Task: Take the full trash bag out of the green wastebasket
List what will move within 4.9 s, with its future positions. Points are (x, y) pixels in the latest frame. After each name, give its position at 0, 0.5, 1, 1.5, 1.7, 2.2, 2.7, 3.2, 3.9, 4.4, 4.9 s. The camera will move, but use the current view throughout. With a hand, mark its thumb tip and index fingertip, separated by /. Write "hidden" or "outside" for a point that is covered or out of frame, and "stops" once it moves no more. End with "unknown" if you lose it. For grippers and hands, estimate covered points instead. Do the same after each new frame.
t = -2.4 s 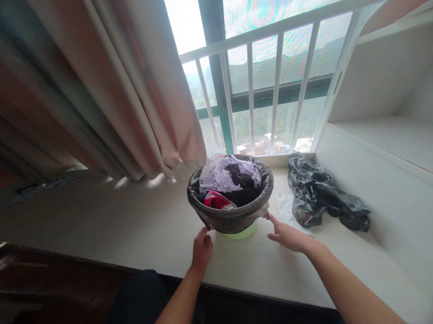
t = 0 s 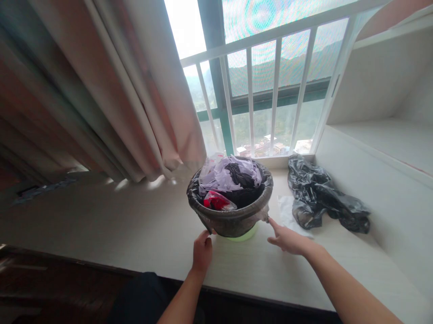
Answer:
left hand: (207, 240)/(216, 234) (207, 240)/(216, 235) (207, 239)/(215, 237) (208, 240)/(216, 237) (208, 240)/(216, 237) (208, 240)/(216, 237) (208, 240)/(216, 239) (209, 240)/(216, 238) (211, 240)/(216, 237) (207, 231)/(210, 232) (178, 211)/(183, 210)
right hand: (269, 239)/(268, 218) (270, 239)/(268, 218) (269, 240)/(268, 219) (268, 239)/(267, 219) (268, 240)/(267, 219) (267, 240)/(266, 219) (268, 241)/(265, 221) (268, 241)/(266, 221) (269, 242)/(264, 222) (275, 224)/(272, 224) (291, 207)/(285, 205)

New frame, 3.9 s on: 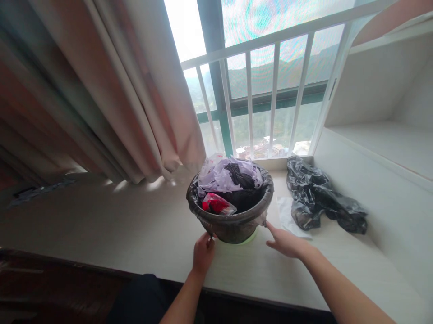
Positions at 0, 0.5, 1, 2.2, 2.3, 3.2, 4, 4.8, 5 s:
full black trash bag: (230, 200) (230, 196) (229, 194) (222, 200) (221, 201) (219, 200) (222, 200) (220, 201) (219, 202)
left hand: (211, 241)/(216, 238) (207, 233)/(210, 233) (178, 213)/(183, 211) (164, 182)/(168, 184) (161, 181)/(166, 183) (152, 170)/(157, 173) (156, 171)/(157, 174) (160, 153)/(165, 157) (161, 150)/(166, 155)
right hand: (268, 242)/(264, 223) (274, 225)/(271, 225) (290, 208)/(284, 206) (298, 190)/(296, 195) (296, 196)/(294, 200) (298, 181)/(296, 182) (290, 173)/(290, 176) (274, 148)/(271, 146) (269, 143)/(267, 143)

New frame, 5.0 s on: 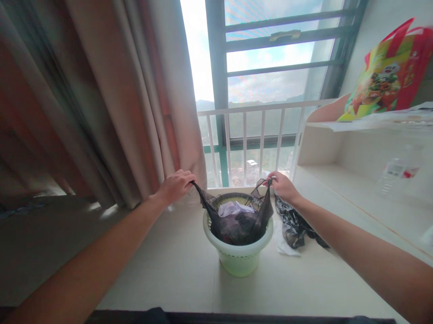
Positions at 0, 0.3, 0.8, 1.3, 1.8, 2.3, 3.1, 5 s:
full black trash bag: (237, 223) (237, 223) (237, 221) (237, 220) (236, 217) (235, 207) (236, 176) (251, 273)
left hand: (192, 182)/(194, 185) (193, 179)/(195, 183) (200, 177)/(199, 178) (204, 171)/(198, 187) (201, 165)/(202, 172) (192, 139)/(197, 143) (146, 64)/(149, 63) unknown
right hand: (269, 179)/(267, 179) (265, 178)/(266, 178) (268, 178)/(269, 173) (273, 162)/(270, 158) (271, 155)/(268, 153) (268, 129)/(268, 126) (311, 56)/(311, 45) (289, 162)/(287, 155)

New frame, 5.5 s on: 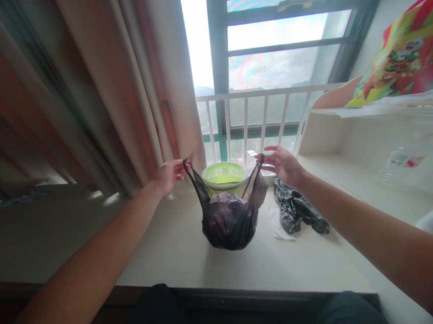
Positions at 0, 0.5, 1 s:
full black trash bag: (229, 218) (231, 218) (231, 236)
left hand: (185, 161)/(189, 162) (189, 174)/(192, 174) (195, 183)/(198, 183)
right hand: (265, 156)/(267, 149) (263, 167)/(264, 161) (265, 175)/(262, 168)

